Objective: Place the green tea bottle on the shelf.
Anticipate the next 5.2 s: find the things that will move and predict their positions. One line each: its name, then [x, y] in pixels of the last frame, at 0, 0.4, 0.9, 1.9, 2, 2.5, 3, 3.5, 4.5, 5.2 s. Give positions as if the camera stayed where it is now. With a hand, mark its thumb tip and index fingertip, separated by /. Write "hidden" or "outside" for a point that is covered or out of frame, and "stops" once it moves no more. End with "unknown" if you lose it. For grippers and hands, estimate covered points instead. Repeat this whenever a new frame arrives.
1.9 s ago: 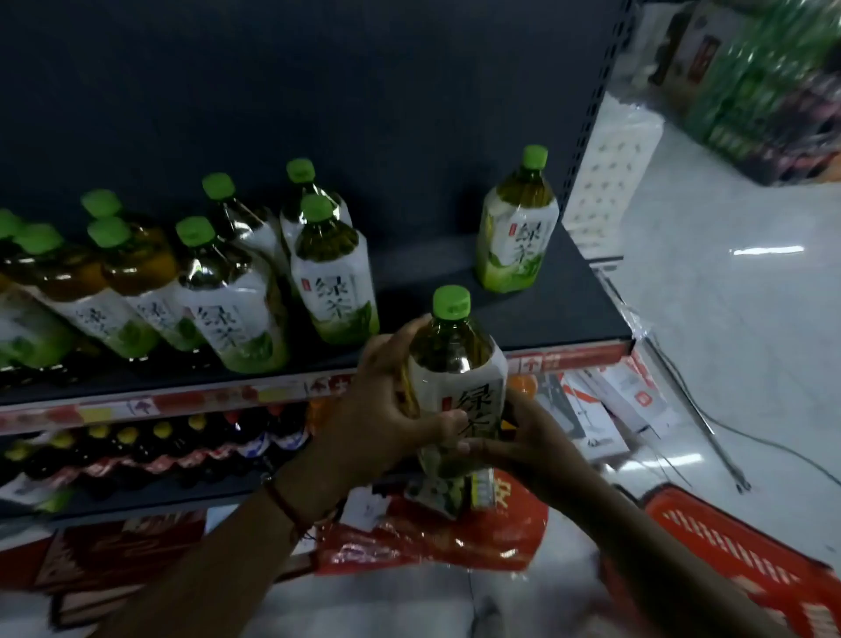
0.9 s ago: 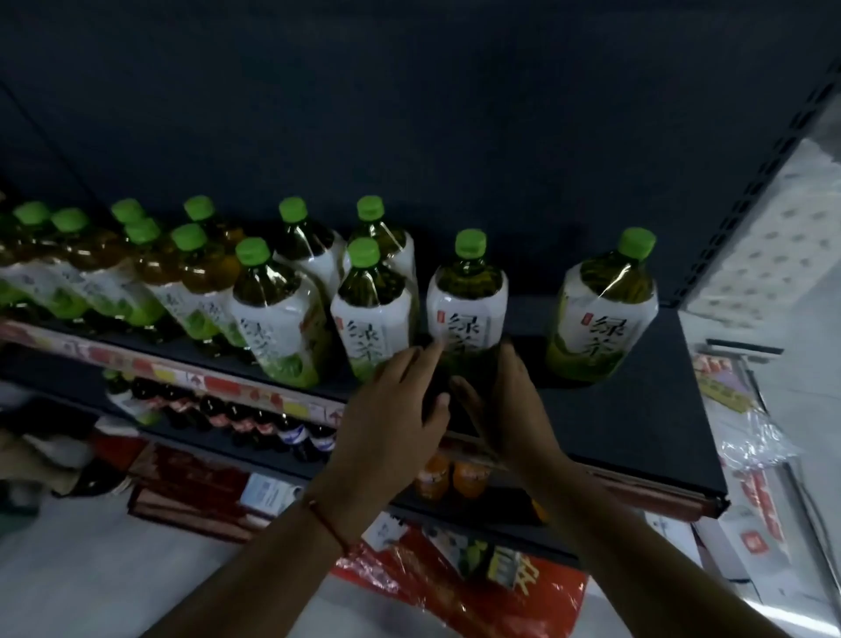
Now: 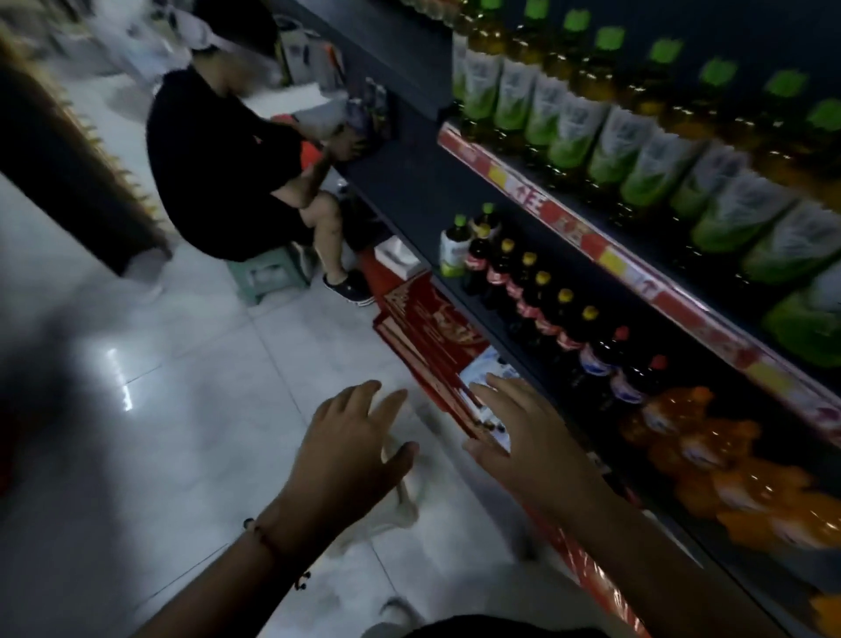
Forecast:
large green tea bottle: [455, 247] [455, 247] [455, 247] [439, 256] [429, 262] [391, 281] [381, 212] [431, 234] outside outside
left hand: [419, 440]/[408, 379] [387, 327]/[387, 293] [406, 241]/[410, 217] [437, 266]/[434, 238] [427, 270]/[424, 243] [386, 270]/[395, 264] [367, 211]/[391, 192] [419, 211]/[475, 200] outside outside
right hand: [465, 435]/[469, 376] [450, 307]/[454, 272] [449, 239]/[456, 216] [425, 282]/[437, 265] [420, 283]/[439, 266] [386, 290]/[398, 281] [363, 211]/[392, 208] [403, 244]/[433, 250] [779, 426]/outside outside

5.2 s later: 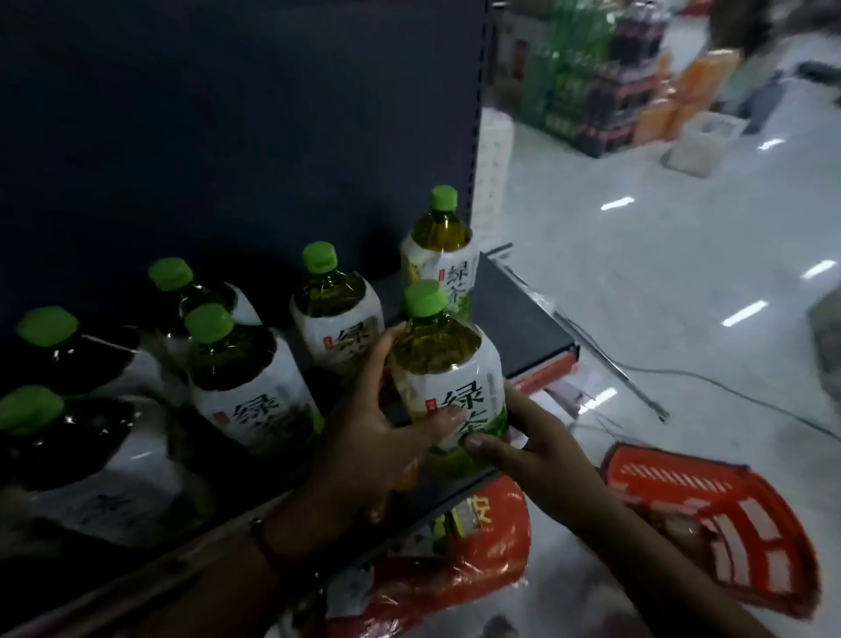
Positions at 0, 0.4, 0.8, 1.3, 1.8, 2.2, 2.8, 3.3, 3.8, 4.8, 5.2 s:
large green tea bottle: [447, 381] [472, 337] [457, 296] stops
left hand: [467, 415]/[414, 322] [508, 363]/[435, 277] [469, 322]/[425, 263] [430, 466]/[395, 437] outside unknown
right hand: [469, 435]/[467, 378] [499, 386]/[487, 343] [479, 347]/[470, 305] [497, 441]/[476, 409] outside outside outside outside outside outside outside

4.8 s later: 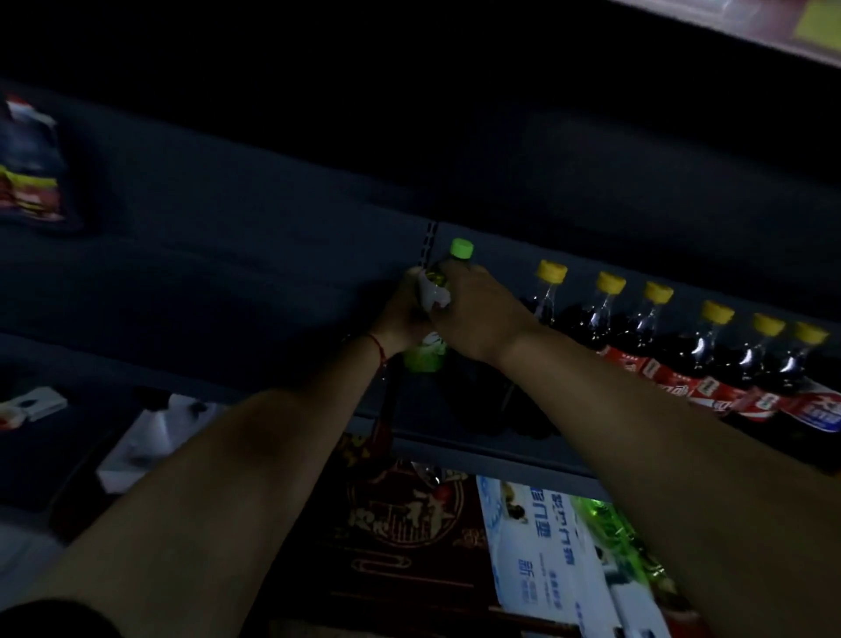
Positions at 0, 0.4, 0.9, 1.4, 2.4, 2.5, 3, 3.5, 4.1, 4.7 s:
large green tea bottle: [436, 305] [389, 342] [440, 520] outside hidden hidden hidden outside outside outside
left hand: [455, 309]/[437, 296] [403, 337]/[399, 323] [459, 476]/[432, 458] outside unknown
right hand: [430, 310]/[434, 281] [398, 371]/[413, 297] [494, 611]/[488, 510] outside unknown

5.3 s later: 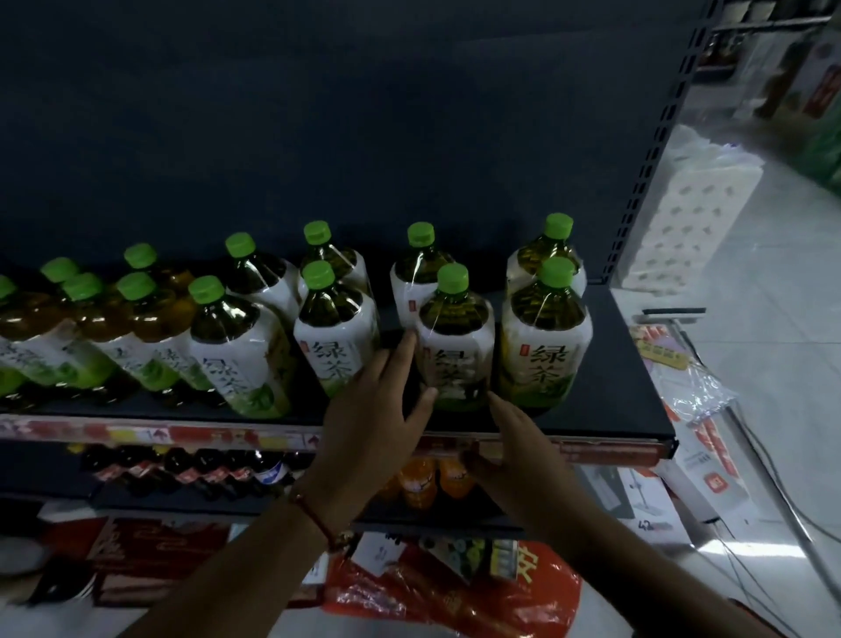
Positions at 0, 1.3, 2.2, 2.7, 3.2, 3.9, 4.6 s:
left hand: [436, 385]/[409, 321] outside outside outside outside outside outside
right hand: [460, 448]/[472, 378] outside outside outside outside outside outside

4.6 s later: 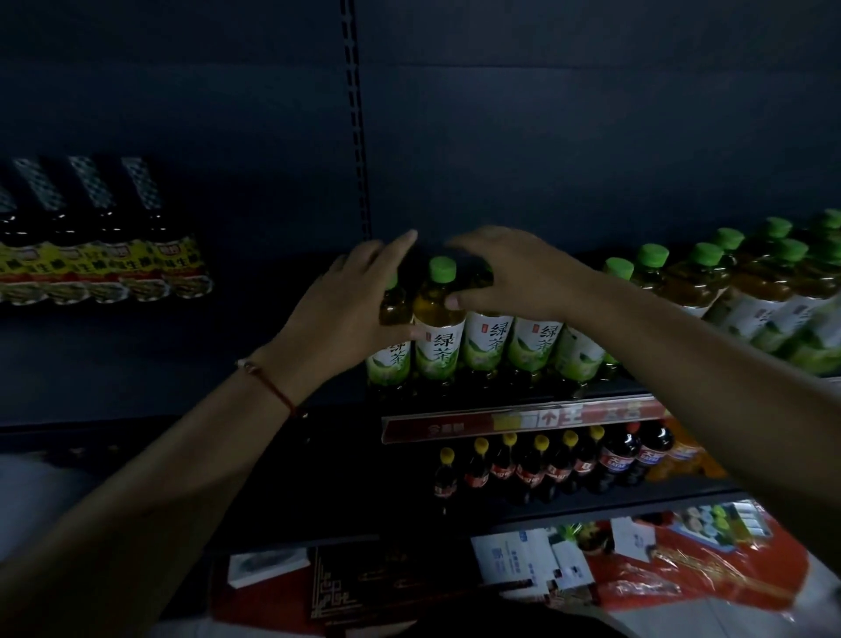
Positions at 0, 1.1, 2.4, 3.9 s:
small green tea bottle: [438, 329] [440, 339] [455, 323] [455, 323]
small green tea bottle: [534, 337] [534, 337] [544, 328] [560, 319]
small green tea bottle: [582, 345] [582, 345] [592, 331] [610, 300]
small green tea bottle: [624, 328] [624, 328] [624, 328] [650, 317]
left hand: [424, 335]/[411, 227] [458, 324]/[461, 241] [574, 303]/[571, 258] [677, 285]/[683, 241]
right hand: [448, 301]/[445, 239] [489, 283]/[478, 261] [590, 319]/[587, 250] [710, 274]/[690, 243]

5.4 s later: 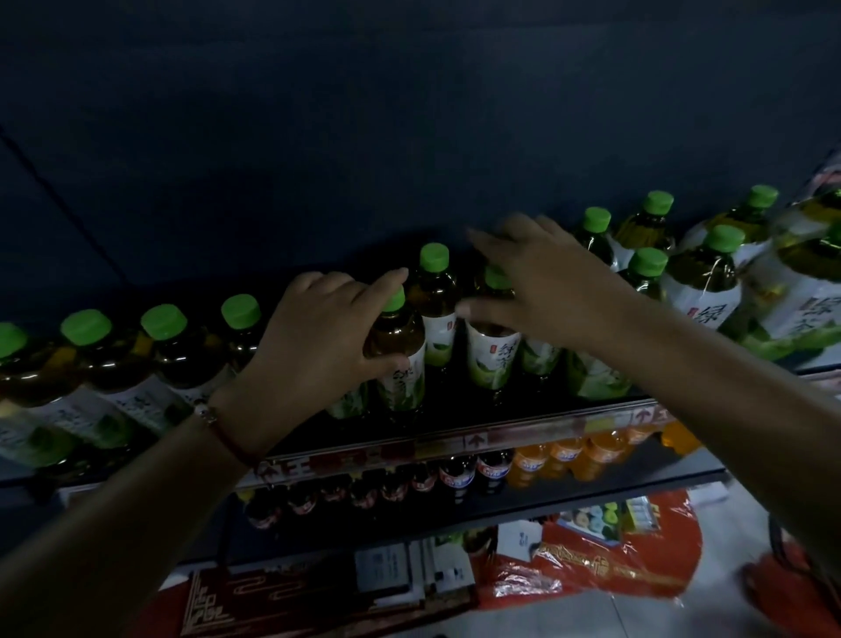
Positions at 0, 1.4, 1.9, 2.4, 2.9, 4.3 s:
small green tea bottle: [435, 313] [450, 339] [455, 346] [457, 353] [465, 378] [465, 378]
small green tea bottle: [493, 339] [499, 352] [517, 341] [517, 345] [537, 347] [539, 337]
small green tea bottle: [540, 353] [540, 353] [540, 353] [540, 353] [540, 353] [578, 330]
left hand: [406, 362]/[394, 269] [476, 324]/[462, 265] [488, 337]/[480, 261] [489, 352]/[484, 251] [549, 348]/[547, 246] [529, 350]/[526, 253]
right hand: [461, 304]/[467, 221] [485, 332]/[519, 245] [505, 318]/[537, 242] [501, 297]/[520, 265] [601, 316]/[633, 234] [597, 290]/[574, 246]

